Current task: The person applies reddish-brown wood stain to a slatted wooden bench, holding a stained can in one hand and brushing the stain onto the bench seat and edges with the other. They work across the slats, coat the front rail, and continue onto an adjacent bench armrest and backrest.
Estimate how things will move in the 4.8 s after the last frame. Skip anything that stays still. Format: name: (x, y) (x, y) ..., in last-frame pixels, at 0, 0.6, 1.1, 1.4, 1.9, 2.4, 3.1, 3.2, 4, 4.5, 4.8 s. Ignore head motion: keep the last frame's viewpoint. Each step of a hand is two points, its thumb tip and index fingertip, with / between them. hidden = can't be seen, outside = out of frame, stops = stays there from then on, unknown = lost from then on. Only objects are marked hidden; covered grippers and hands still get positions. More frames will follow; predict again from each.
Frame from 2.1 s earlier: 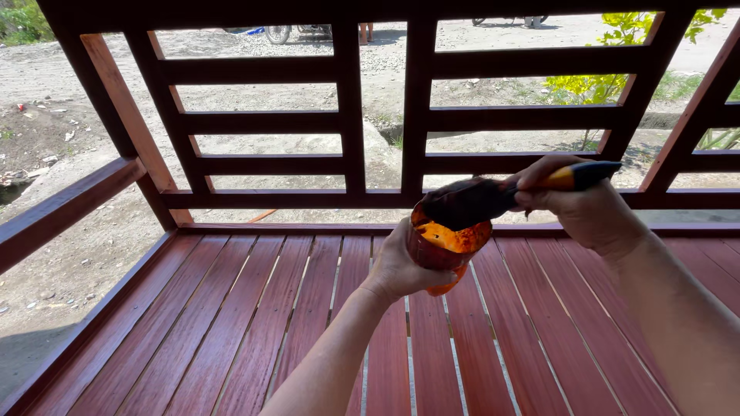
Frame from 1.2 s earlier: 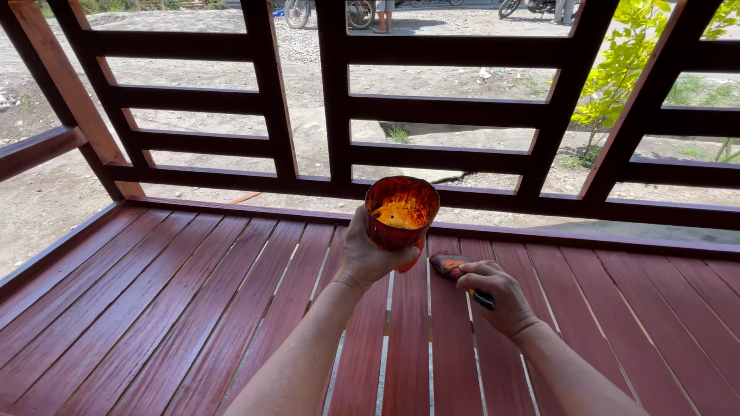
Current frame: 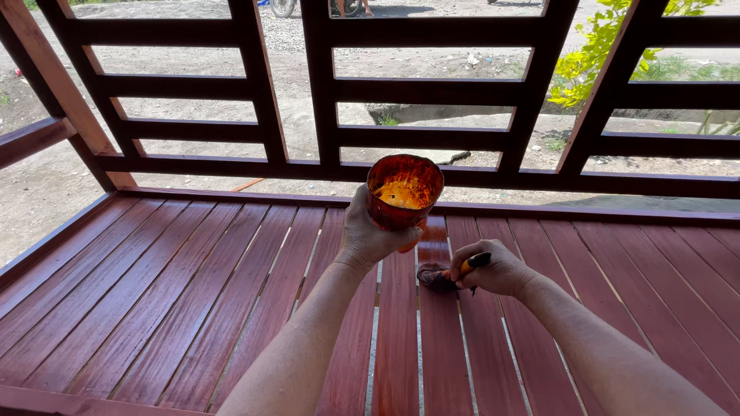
orange stain container: (404, 195) (427, 203) (451, 189) (434, 192) (415, 185) (414, 189) (438, 195) (443, 199) (489, 221) (480, 220) (477, 213)
paintbrush with black and yellow handle: (453, 272) (472, 342) (487, 363) (469, 365) (485, 233) (476, 242) (485, 242) (491, 256) (541, 381) (533, 351) (528, 374)
left hand: (420, 231)/(389, 185) (448, 238)/(413, 192) (470, 225)/(434, 179) (452, 225)/(419, 182) (436, 215)/(402, 173) (435, 216)/(403, 179) (455, 227)/(423, 185) (462, 228)/(431, 188) (504, 259)/(467, 206) (497, 259)/(459, 204) (493, 251)/(457, 198)
right hand: (462, 284)/(457, 280) (483, 357)/(483, 354) (502, 353)/(496, 346) (475, 354)/(470, 345) (483, 244)/(482, 239) (488, 251)/(480, 247) (489, 253)/(486, 249) (495, 267)/(492, 263) (557, 395)/(553, 393) (543, 344)/(539, 334) (539, 363)/(534, 353)

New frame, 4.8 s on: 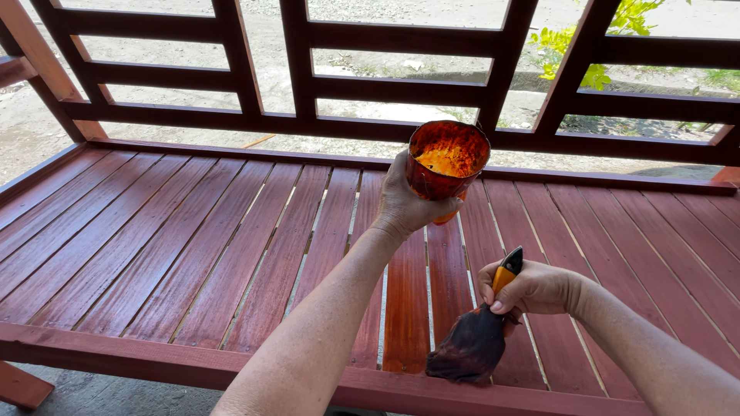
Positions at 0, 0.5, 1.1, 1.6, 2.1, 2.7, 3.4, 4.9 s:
orange stain container: (446, 163) (415, 154) (413, 153) (447, 166) (479, 167) (509, 164) (484, 166) (473, 150)
paintbrush with black and yellow handle: (486, 319) (481, 205) (483, 178) (490, 198) (518, 274) (554, 334) (556, 317) (529, 227)
left hand: (460, 200)/(428, 147) (428, 184)/(401, 143) (426, 179)/(400, 142) (460, 196)/(431, 158) (490, 204)/(456, 157) (519, 212)/(481, 146) (494, 209)/(456, 151) (485, 185)/(454, 144)
right hand: (496, 308)/(493, 300) (486, 206)/(485, 199) (483, 184)/(480, 180) (492, 208)/(488, 203) (528, 290)/(522, 284) (573, 342)/(565, 334) (562, 305)/(562, 297) (535, 232)/(529, 227)

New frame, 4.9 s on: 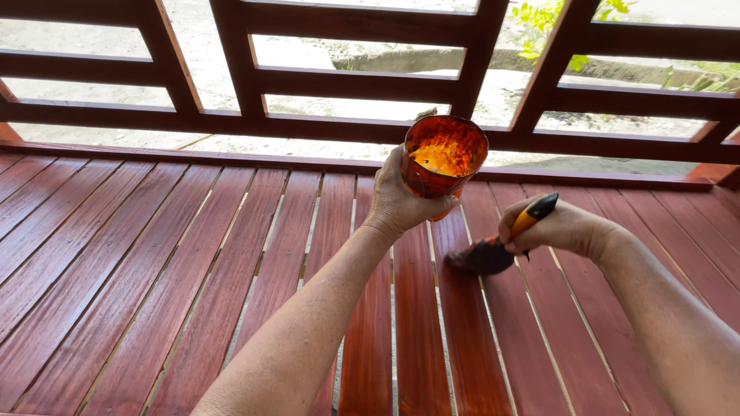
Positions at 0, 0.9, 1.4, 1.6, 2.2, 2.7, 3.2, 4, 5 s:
orange stain container: (443, 158) (444, 157) (420, 148) (409, 145) (420, 156) (446, 157) (490, 179) (499, 174) (433, 152)
paintbrush with black and yellow handle: (504, 244) (509, 291) (477, 241) (469, 201) (486, 199) (500, 210) (545, 304) (583, 355) (498, 183)
left hand: (456, 199)/(422, 151) (458, 201)/(421, 142) (436, 187)/(401, 135) (425, 183)/(390, 133) (434, 188)/(406, 144) (457, 194)/(428, 146) (504, 219)/(471, 160) (511, 222)/(474, 155) (446, 189)/(416, 144)
right hand: (511, 250)/(504, 244) (520, 299)/(517, 286) (487, 244)/(481, 233) (472, 208)/(470, 200) (493, 208)/(485, 206) (504, 223)/(501, 219) (560, 324)/(550, 314) (591, 346)/(581, 332) (506, 189)/(498, 187)

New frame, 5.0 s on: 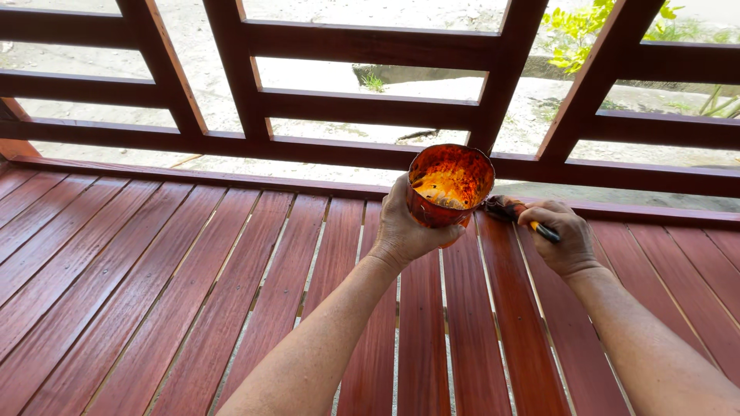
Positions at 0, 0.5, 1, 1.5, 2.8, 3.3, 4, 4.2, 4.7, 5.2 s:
orange stain container: (449, 186) (477, 195) (523, 220) (528, 214) (409, 183) (365, 173) (326, 168) (292, 167) (194, 165) (277, 167)
paintbrush with black and yellow handle: (521, 217) (559, 247) (624, 396) outside (520, 221) (429, 217) (448, 219) (402, 215) (261, 210) (411, 199)
left hand: (461, 228)/(429, 176) (492, 238)/(458, 182) (535, 273)/(497, 198) (540, 271)/(497, 184) (429, 223)/(393, 173) (390, 209)/(350, 164) (352, 202)/(306, 156) (319, 199)/(273, 156) (227, 192)/(174, 157) (307, 194)/(254, 153)
right hand: (531, 224)/(522, 221) (556, 253)/(556, 246) (626, 406)/(628, 405) outside/(614, 407) (515, 226)/(515, 220) (432, 222)/(424, 221) (453, 226)/(445, 220) (405, 221)/(397, 216) (266, 218)/(250, 210) (413, 207)/(403, 204)

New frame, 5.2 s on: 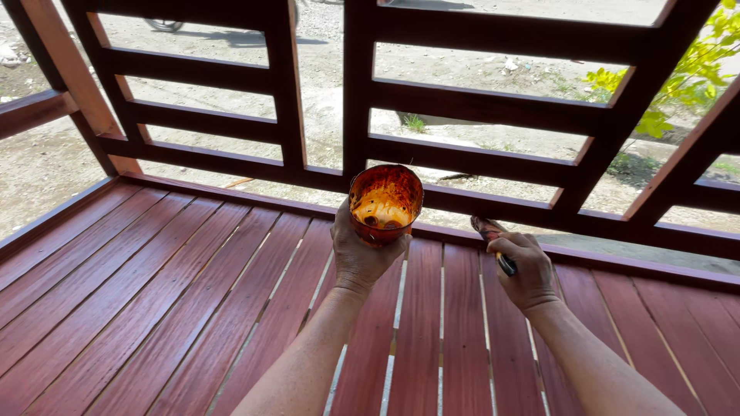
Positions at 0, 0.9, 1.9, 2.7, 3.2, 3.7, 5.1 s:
orange stain container: (385, 205) (446, 215) (555, 235) (618, 257) (628, 260) (683, 259) (695, 261)
paintbrush with black and yellow handle: (495, 244) (492, 263) (650, 292) (734, 305) outside outside outside
left hand: (410, 233)/(366, 191) (465, 248)/(422, 201) (569, 272)/(525, 220) (629, 296)/(586, 240) (640, 297)/(599, 242) (693, 300)/(643, 242) (706, 305)/(658, 240)
right hand: (496, 252)/(487, 249) (503, 278)/(494, 271) (658, 307)/(650, 299) outside/(739, 312) outside outside outside

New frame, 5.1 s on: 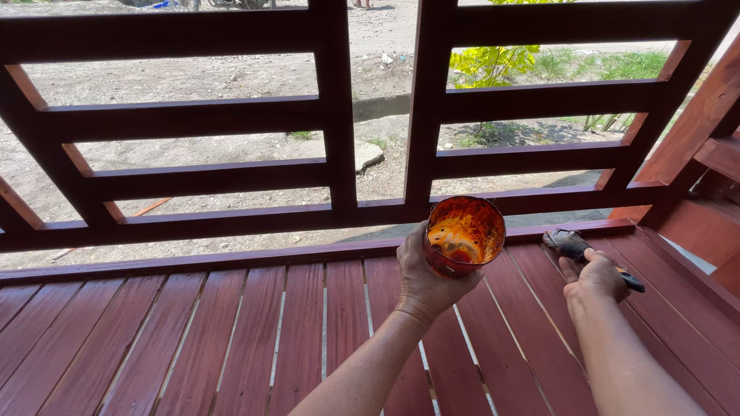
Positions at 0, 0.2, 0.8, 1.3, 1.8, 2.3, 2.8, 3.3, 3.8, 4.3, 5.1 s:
orange stain container: (464, 236) (447, 236) (393, 240) (338, 243) (343, 257) (375, 265) (400, 260) (361, 245) (351, 241) (393, 263) (423, 294)
paintbrush with black and yellow handle: (591, 259) (565, 260) (482, 266) (408, 269) (384, 225) (374, 262) (502, 243) (448, 286) (458, 276) (484, 338) outside
left hand: (479, 275)/(433, 222) (462, 275)/(417, 222) (410, 277)/(358, 227) (357, 281)/(302, 232) (362, 289)/(311, 245) (393, 303)/(352, 250) (412, 301)/(374, 248) (382, 280)/(333, 236) (374, 273)/(332, 232) (417, 303)/(367, 252) (455, 344)/(396, 277)
right hand: (590, 250)/(600, 258) (562, 253)/(571, 257) (478, 258)/(489, 261) (396, 255)/(405, 252) (379, 240)/(375, 229) (374, 284)/(363, 279) (500, 259)/(503, 248) (451, 297)/(447, 293) (465, 289)/(461, 285) (494, 355)/(487, 348) outside

